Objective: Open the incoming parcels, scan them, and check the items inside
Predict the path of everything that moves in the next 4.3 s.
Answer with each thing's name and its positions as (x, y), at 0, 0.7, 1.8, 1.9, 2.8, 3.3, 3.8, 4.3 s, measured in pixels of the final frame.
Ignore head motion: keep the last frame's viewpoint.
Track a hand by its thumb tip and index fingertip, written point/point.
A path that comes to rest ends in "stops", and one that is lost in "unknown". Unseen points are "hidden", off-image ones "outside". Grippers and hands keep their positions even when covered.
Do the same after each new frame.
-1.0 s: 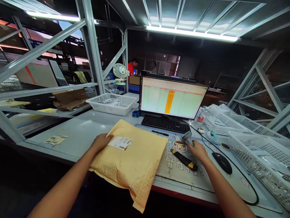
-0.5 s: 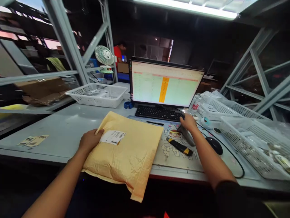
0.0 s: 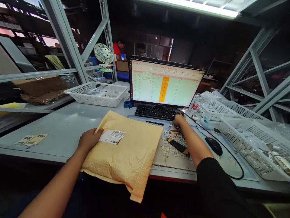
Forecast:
yellow padded envelope: (125, 151) (125, 151) (107, 122) (119, 121) (127, 137) (126, 129) (130, 145) (126, 164)
black and yellow utility knife: (179, 147) (179, 147) (184, 98) (173, 84) (146, 88) (177, 115) (176, 157) (176, 157)
left hand: (102, 129)/(100, 132) (102, 129)/(100, 132) (128, 84)/(113, 85) (139, 89)/(124, 89) (127, 96)/(109, 99) (98, 95)/(96, 95) (121, 98)/(116, 109) (116, 108)/(121, 119)
right hand: (174, 121)/(175, 118) (172, 123)/(173, 119) (172, 101)/(175, 89) (160, 88)/(162, 79) (148, 89)/(148, 88) (174, 116)/(177, 117) (172, 138)/(170, 131) (126, 128)/(121, 103)

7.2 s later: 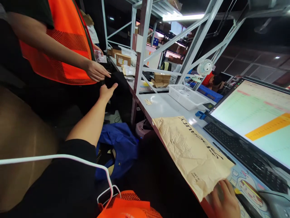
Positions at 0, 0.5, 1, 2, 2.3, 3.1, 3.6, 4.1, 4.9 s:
black bra: (116, 88) (186, 113) hidden (222, 163) (229, 160) (236, 166) (242, 175) (230, 177) (231, 183)
left hand: (118, 85)/(114, 85) (180, 116)/(177, 111) (209, 129)/(201, 137) (181, 132)/(182, 130) (179, 130)/(186, 125) (178, 132)/(188, 124) (179, 138)/(187, 129) (182, 145)/(188, 134) (182, 142)/(188, 131)
right hand: (208, 186)/(210, 180) (217, 158)/(216, 150) (208, 135)/(201, 129) (232, 175)/(231, 167) (247, 177)/(247, 165) (254, 185)/(252, 162) (253, 186)/(257, 160) (242, 183)/(238, 164) (244, 195)/(236, 171)

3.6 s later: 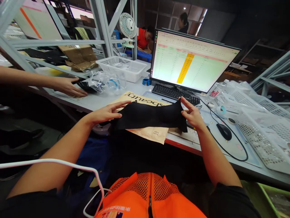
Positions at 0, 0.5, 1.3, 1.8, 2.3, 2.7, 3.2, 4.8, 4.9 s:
black bra: (152, 116) (154, 121) (152, 127) (154, 113) (154, 111) (155, 109) stops
left hand: (125, 115)/(131, 102) (131, 119)/(136, 106) (129, 116)/(133, 103) (126, 106)/(132, 89) (122, 100)/(135, 83) (120, 97)/(132, 80) (120, 97)/(131, 80) (135, 99)/(135, 90) (135, 99)/(136, 91)
right hand: (181, 113)/(179, 96) (177, 116)/(173, 106) (179, 122)/(173, 111) (188, 118)/(186, 97) (189, 114)/(186, 94) (189, 113)/(187, 92) (188, 112)/(187, 92) (177, 103)/(180, 95) unknown

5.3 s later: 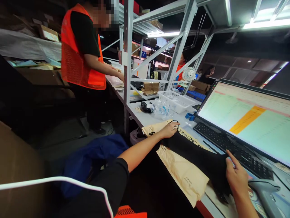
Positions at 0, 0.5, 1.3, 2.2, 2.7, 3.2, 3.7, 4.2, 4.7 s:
black bra: (196, 155) (190, 152) (190, 153) (209, 141) (196, 163) (196, 168) (207, 148) (220, 161) (202, 150)
right hand: (227, 158)/(228, 152) (225, 159)/(225, 150) (227, 160)/(223, 151) (255, 158)/(264, 138) (239, 207)/(243, 185) (194, 214)/(197, 186) (243, 142)/(242, 137) (256, 142)/(255, 143) (245, 159)/(245, 162)

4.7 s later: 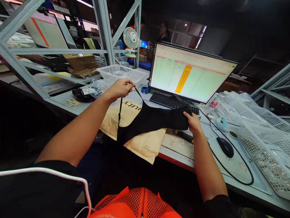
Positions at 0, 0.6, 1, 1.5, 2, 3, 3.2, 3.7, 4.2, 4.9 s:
black bra: (155, 119) (152, 129) (148, 133) stops
left hand: (135, 90)/(136, 91) (131, 135)/(127, 134) (127, 135)/(127, 133) (128, 132)/(128, 128) (131, 128)/(126, 128) (128, 128)/(122, 127) (127, 128)/(122, 127) stops
right hand: (183, 112)/(184, 113) (153, 118)/(153, 111) (143, 119)/(147, 116) (149, 117)/(152, 113) stops

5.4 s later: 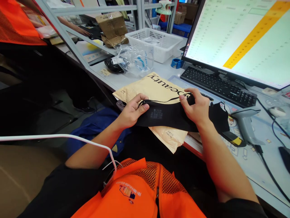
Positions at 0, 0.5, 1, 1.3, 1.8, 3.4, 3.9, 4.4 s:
black bra: (178, 115) (177, 115) (177, 116) (177, 115) (178, 116) hidden (242, 75) (168, 118)
left hand: (150, 105)/(145, 104) (150, 104)/(146, 103) (150, 105)/(146, 103) (150, 105)/(146, 103) (150, 104)/(146, 103) (206, 82)/(201, 65) (188, 56)/(180, 58) (151, 82)/(147, 79)

